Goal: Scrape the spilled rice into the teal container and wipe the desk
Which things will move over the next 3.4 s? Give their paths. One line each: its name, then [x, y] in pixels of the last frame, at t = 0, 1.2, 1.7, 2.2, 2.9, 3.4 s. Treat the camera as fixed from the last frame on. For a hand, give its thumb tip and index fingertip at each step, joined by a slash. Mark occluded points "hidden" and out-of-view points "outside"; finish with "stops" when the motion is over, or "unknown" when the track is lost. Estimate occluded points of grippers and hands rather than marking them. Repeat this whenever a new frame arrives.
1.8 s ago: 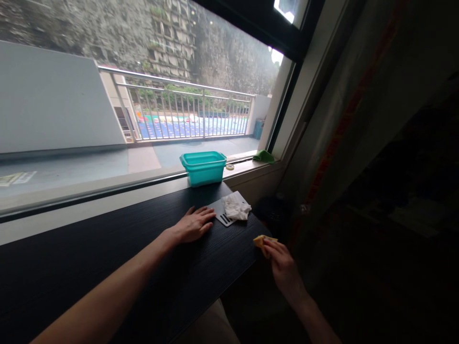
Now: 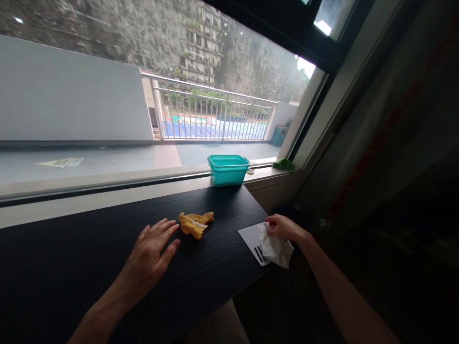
white tissue: [275, 247] [209, 226] [209, 231] [213, 209] [248, 229] [272, 240]
left hand: [177, 241]/[180, 226] [211, 212]/[211, 211] [206, 211]/[209, 210] unknown
right hand: [270, 230]/[264, 224] [223, 251]/[216, 262] [238, 235]/[222, 222] [222, 218]/[221, 226] [255, 218]/[252, 217] [276, 232]/[274, 227]

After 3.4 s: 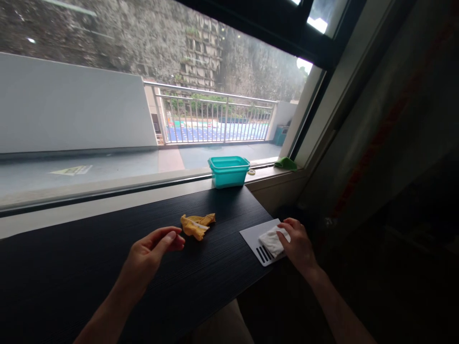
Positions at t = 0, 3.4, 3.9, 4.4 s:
white tissue: [273, 240] [266, 233] [242, 196] [243, 197]
white slotted scraper card: [262, 241] [257, 234] [235, 198] [235, 198]
right hand: [277, 232]/[275, 227] [275, 243]/[261, 243] [249, 204]/[237, 202] [190, 227]/[175, 224]

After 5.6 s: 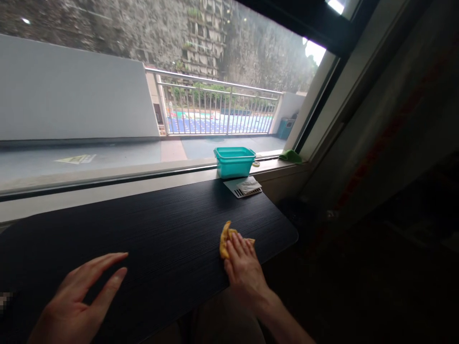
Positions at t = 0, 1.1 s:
yellow cloth: [231, 241] [147, 272]
right hand: [237, 254]/[233, 236] [147, 285]/[143, 265]

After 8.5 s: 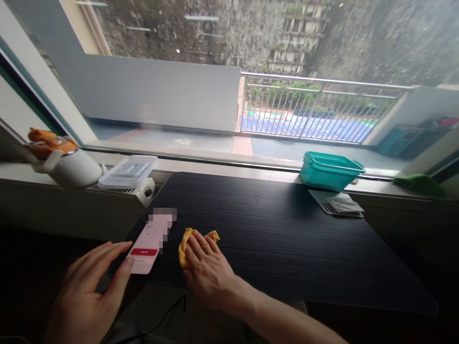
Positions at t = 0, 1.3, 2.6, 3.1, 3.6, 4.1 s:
yellow cloth: [194, 245] [306, 232] [183, 187] [169, 191] [212, 267] [188, 266]
smartphone with lit screen: [149, 243] [155, 239] [61, 254] [54, 259] [113, 240] [136, 234]
left hand: [130, 259]/[131, 245] [152, 242]/[151, 233] [76, 255]/[31, 231] [67, 262]/[19, 238] [124, 244]/[95, 221] [147, 238]/[122, 216]
right hand: [195, 250]/[193, 230] [291, 238]/[297, 227] [168, 199]/[174, 187] [154, 204]/[160, 192] [212, 286]/[195, 266] [177, 295]/[175, 265]

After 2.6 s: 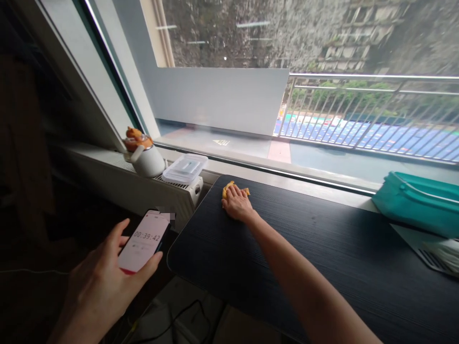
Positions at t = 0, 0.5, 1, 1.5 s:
yellow cloth: [233, 192] [219, 193] [266, 293] [241, 284]
smartphone with lit screen: [144, 242] [138, 244] [176, 235] [194, 234]
left hand: [154, 246]/[128, 216] [147, 250]/[119, 219] [184, 241]/[165, 214] [203, 240]/[185, 213]
right hand: [219, 202]/[223, 191] [206, 204]/[211, 193] [265, 317]/[247, 286] [231, 316]/[229, 279]

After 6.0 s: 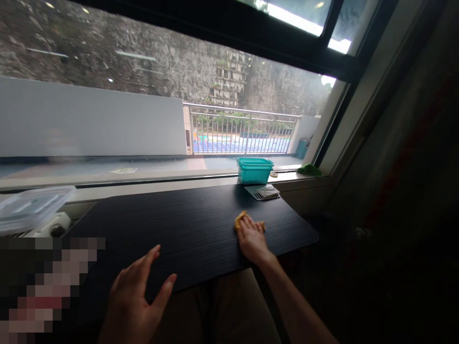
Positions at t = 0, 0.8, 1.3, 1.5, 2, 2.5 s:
yellow cloth: [246, 224] [207, 237] [199, 249] [201, 238] [209, 229] [214, 231]
left hand: [166, 275]/[156, 250] [193, 239]/[193, 233] [196, 228]/[202, 220] [171, 206]/[194, 204] [195, 223]/[202, 215] [207, 229]/[201, 215]
right hand: [241, 230]/[239, 221] [222, 224]/[216, 216] [211, 227]/[204, 218] [210, 223]/[209, 223] [225, 230]/[219, 221] [236, 213]/[224, 209]

